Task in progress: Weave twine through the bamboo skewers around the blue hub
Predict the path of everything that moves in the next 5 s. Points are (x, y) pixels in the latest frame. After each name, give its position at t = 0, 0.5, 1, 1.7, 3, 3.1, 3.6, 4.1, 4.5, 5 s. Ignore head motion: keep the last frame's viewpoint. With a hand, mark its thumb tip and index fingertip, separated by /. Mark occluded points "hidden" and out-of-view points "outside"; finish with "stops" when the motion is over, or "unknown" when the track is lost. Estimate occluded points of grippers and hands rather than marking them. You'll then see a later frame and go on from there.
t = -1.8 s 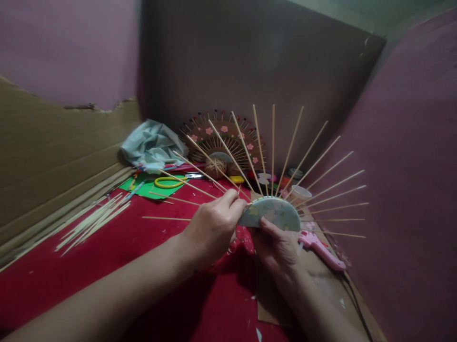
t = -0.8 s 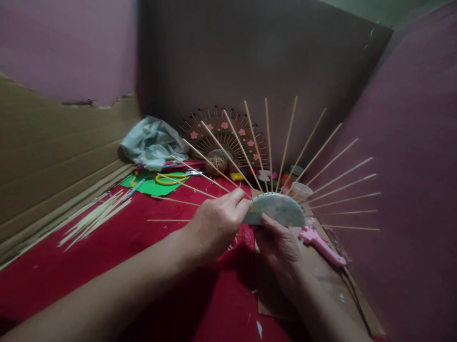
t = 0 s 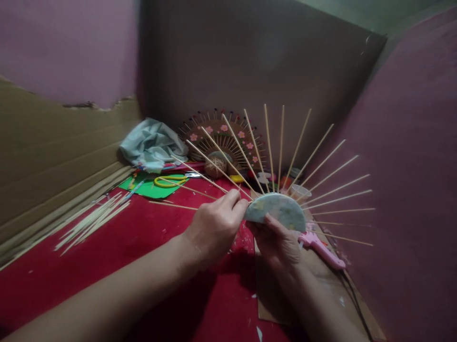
left hand: (239, 212)/(245, 209) (239, 214)/(247, 212) (235, 211)/(245, 208) (239, 216)/(245, 216) (236, 216)/(246, 211) (235, 217)/(245, 212) (239, 218)/(245, 217) (235, 213)/(245, 207) (245, 222)/(249, 210) (241, 218)/(249, 207)

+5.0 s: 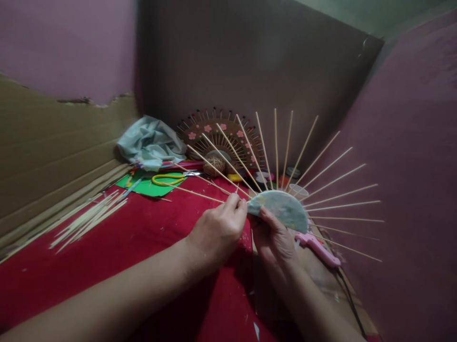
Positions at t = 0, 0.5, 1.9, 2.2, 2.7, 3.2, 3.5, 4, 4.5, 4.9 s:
blue half-round hub with bamboo skewers: (278, 209) (280, 208) (268, 196) (261, 195) (256, 199) (256, 201) (256, 198) (262, 197) (265, 200) (266, 199)
short bamboo stick: hidden hidden hidden (158, 207) (158, 207) (158, 207) (158, 207) (173, 207) (186, 206) (204, 230)
left hand: (239, 217)/(247, 206) (232, 215)/(244, 207) (181, 196)/(189, 196) (230, 201)/(232, 201) (233, 208)/(231, 208) (232, 207)/(228, 208) (234, 206)/(230, 214) (195, 203)/(198, 204) (188, 204)/(189, 205) (214, 232)/(218, 232)
right hand: (259, 209)/(264, 203) (263, 206)/(268, 200) (259, 193)/(266, 189) (253, 195)/(255, 194) (248, 199)/(251, 194) (246, 202)/(248, 196) (246, 197)/(244, 195) (251, 200)/(255, 193) (259, 201)/(260, 201) (261, 200)/(262, 200)

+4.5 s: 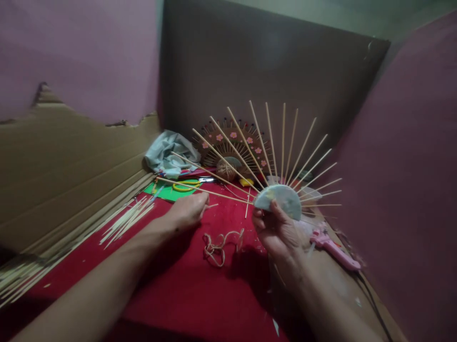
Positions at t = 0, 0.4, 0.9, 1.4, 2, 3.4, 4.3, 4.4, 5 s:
short bamboo stick: (207, 207) (236, 218) (235, 202) (234, 203) (232, 206) (234, 216) stops
left hand: (206, 207)/(207, 208) (234, 228)/(238, 229) (231, 217)/(236, 208) (228, 220)/(235, 208) (231, 221)/(238, 214) (238, 227)/(244, 218) (226, 234)/(234, 225) (229, 234)/(237, 221) (238, 225)/(242, 217)
right hand: (272, 202)/(273, 202) (275, 200)/(275, 201) (272, 203)/(270, 203) (269, 204)/(269, 203) (268, 204)/(269, 203) (263, 202)/(265, 202) (260, 209)/(269, 203) (261, 208)/(268, 202) (263, 205)/(268, 203)

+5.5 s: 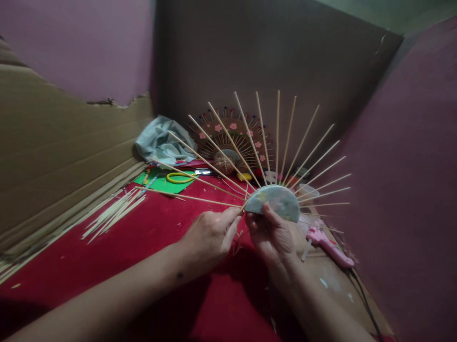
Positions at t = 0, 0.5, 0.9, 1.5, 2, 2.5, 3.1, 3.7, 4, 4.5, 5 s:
blue half-round hub with bamboo skewers: (273, 202) (279, 197) (276, 186) (257, 163) (281, 171) (288, 171) (279, 174) (274, 174) (265, 179) (260, 178) (259, 179)
short bamboo stick: (239, 211) (231, 208) (219, 208) (203, 207) (191, 207) stops
left hand: (238, 220)/(244, 215) (228, 217)/(236, 213) (215, 199)/(215, 188) (230, 185)/(242, 173) (280, 197)/(284, 177) (284, 200)/(294, 189) (261, 204)/(253, 210) (216, 180)/(209, 181) (266, 183)/(262, 189) (260, 178)/(254, 174) (270, 180)/(265, 178)
right hand: (263, 204)/(267, 200) (269, 196)/(273, 194) (267, 188)/(269, 183) (255, 190)/(252, 184) unknown

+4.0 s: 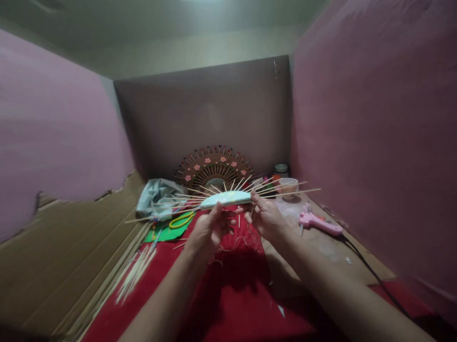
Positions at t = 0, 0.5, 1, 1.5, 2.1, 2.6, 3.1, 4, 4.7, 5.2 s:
blue half-round hub with bamboo skewers: (226, 199) (221, 200) (219, 202) (220, 202) (216, 203) (209, 202) (206, 208) (207, 211) (222, 211) (225, 213)
left hand: (224, 203)/(232, 205) (223, 200)/(220, 198) (226, 199)/(225, 198) (227, 203)/(225, 202) (226, 204)/(225, 202) (221, 199)/(226, 201) (221, 209)/(223, 207) (220, 213)/(220, 209) (223, 218)/(221, 217) (225, 220)/(221, 224)
right hand: (249, 192)/(245, 198) (243, 208)/(237, 201) (243, 207)/(235, 200) (246, 211)/(238, 222) (245, 211)/(235, 210) (246, 218)/(238, 210) (244, 213)/(237, 214) (238, 222)/(236, 204) (240, 217)/(238, 211) (244, 216)/(239, 212)

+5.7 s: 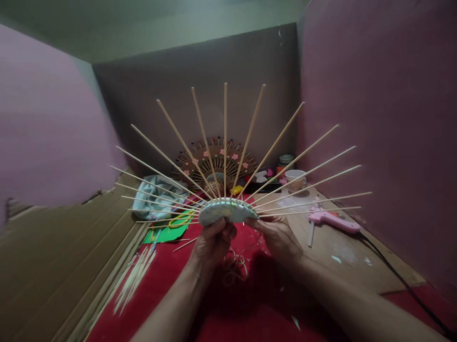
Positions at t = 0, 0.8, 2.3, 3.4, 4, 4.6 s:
blue half-round hub with bamboo skewers: (228, 211) (229, 210) (199, 206) stops
pink hot glue gun: (333, 220) (333, 220) hidden (267, 218) (261, 227) (265, 230)
left hand: (226, 220)/(221, 221) (229, 219)/(225, 214) (209, 211)/(203, 206) (205, 217)/(202, 216) stops

